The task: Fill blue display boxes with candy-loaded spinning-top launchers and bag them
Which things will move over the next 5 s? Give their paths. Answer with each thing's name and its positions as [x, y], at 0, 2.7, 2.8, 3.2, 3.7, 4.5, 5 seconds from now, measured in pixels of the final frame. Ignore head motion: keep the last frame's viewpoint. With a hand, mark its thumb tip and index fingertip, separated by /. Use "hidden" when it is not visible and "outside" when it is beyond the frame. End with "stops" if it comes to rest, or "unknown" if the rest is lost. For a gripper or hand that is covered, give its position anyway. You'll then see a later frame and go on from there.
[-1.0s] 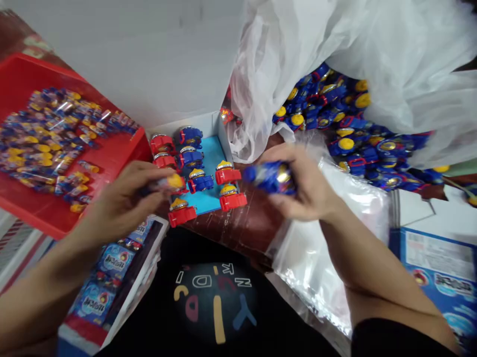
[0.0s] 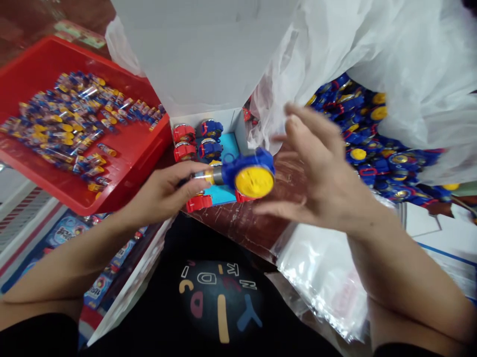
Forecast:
blue spinning-top launcher: [250, 176] [223, 196] stops
blue spinning-top launcher: hidden [325, 134] [276, 144] [243, 160] [250, 142] [227, 131] [231, 130]
candy tube with yellow cap: hidden [123, 123] [154, 128] [204, 159] [209, 150] hidden hidden
left hand: [210, 187]/[217, 177] [136, 131]/[133, 126] [160, 137]/[162, 129] [208, 167]/[213, 154] [214, 155]/[217, 146] [213, 141]/[220, 131] [100, 179]/[96, 172]

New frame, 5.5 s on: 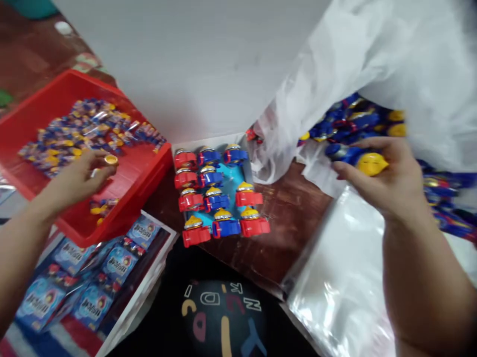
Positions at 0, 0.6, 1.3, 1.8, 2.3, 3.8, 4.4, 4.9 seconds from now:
blue spinning-top launcher: [359, 159] [290, 219] [292, 220] [317, 165] [260, 168] hidden hidden hidden
candy tube with yellow cap: [107, 161] [235, 210] [235, 214] [253, 174] hidden hidden hidden hidden
blue display box: [216, 188] [216, 188] [216, 188] [216, 188] [216, 188] [229, 191] [222, 185] [220, 181]
left hand: [125, 170]/[121, 163] [240, 218]/[244, 204] [244, 220]/[237, 224] [253, 203]/[251, 156] [254, 239]/[261, 204] [169, 183]/[176, 166] [174, 201]/[166, 204] [186, 210]/[176, 216]
right hand: [321, 175]/[344, 154] [260, 228]/[265, 206] [264, 232]/[274, 196] [296, 191]/[335, 126] [262, 183]/[263, 150] [295, 166]/[271, 182] [261, 202]/[272, 187] [269, 198]/[270, 194]

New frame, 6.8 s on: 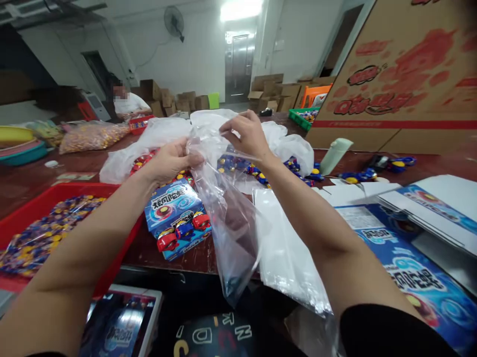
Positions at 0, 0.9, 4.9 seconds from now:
clear plastic bag: [227, 218] [198, 181] [161, 356]
left hand: [206, 160]/[205, 146] [169, 161]/[139, 119] [154, 300]/[161, 299]
right hand: [222, 136]/[219, 129] [147, 129]/[166, 127] [244, 308]/[243, 311]

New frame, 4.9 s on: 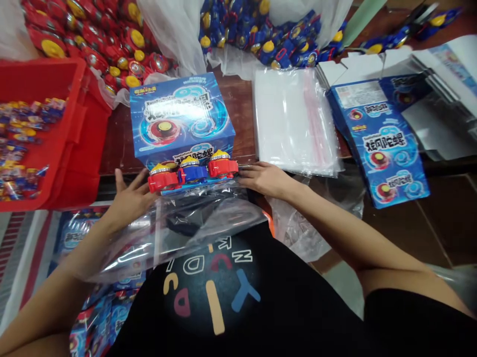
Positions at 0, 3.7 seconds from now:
blue display box: [183, 134] [215, 110]
clear plastic bag: [175, 228] [206, 132]
left hand: [154, 198]/[161, 197] [109, 0]/[128, 58]
right hand: [244, 184]/[242, 187] outside

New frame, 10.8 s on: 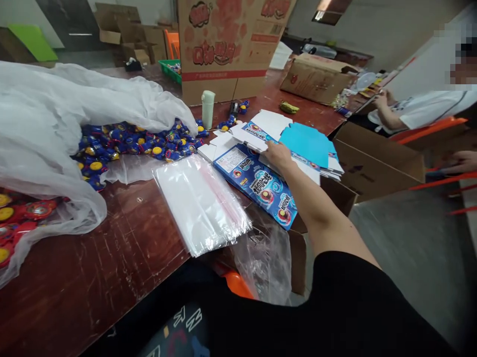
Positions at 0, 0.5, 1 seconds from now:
flat unfolded display box blank: [292, 147] [287, 143] [273, 156]
right hand: [263, 150]/[268, 143] [247, 150]/[252, 145] [223, 173]/[236, 155]

